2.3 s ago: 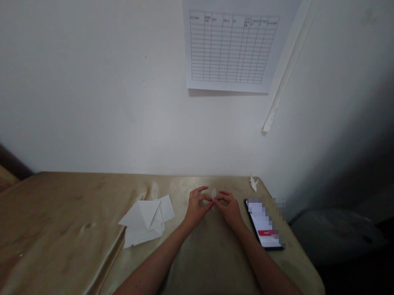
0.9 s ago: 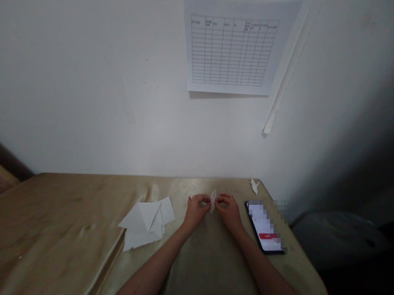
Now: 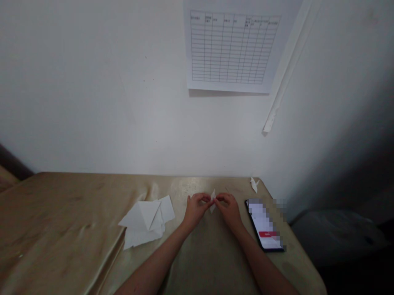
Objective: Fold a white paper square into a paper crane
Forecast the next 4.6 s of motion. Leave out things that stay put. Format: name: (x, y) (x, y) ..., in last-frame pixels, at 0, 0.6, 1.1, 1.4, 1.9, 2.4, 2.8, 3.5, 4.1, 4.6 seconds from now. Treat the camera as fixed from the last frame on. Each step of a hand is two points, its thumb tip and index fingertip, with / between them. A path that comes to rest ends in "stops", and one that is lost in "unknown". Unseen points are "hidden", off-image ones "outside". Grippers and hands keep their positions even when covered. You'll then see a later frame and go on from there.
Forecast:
left hand: (213, 201)/(211, 201) (213, 200)/(211, 200) (213, 200)/(211, 199) (213, 201)/(211, 200) (211, 204)/(211, 195) (211, 205)/(211, 195) (212, 206)/(212, 204) (215, 213)/(211, 206) (212, 211)/(211, 206) (211, 209)/(213, 197)
right hand: (216, 200)/(216, 200) (214, 200)/(215, 200) (216, 200)/(216, 199) (215, 202)/(217, 197) (215, 205)/(215, 202) (215, 205)/(215, 201) (214, 205)/(213, 204) (216, 205)/(213, 203) (215, 209)/(213, 203) (215, 214)/(214, 204)

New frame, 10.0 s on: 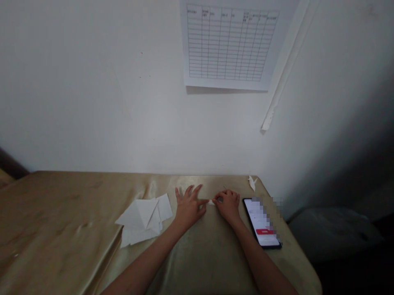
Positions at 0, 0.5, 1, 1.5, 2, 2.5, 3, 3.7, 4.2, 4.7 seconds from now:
right hand: (214, 200)/(216, 199) (214, 201)/(215, 199) (214, 201)/(215, 199) (216, 200)/(216, 199) (218, 200)/(217, 199) (213, 208)/(213, 204) stops

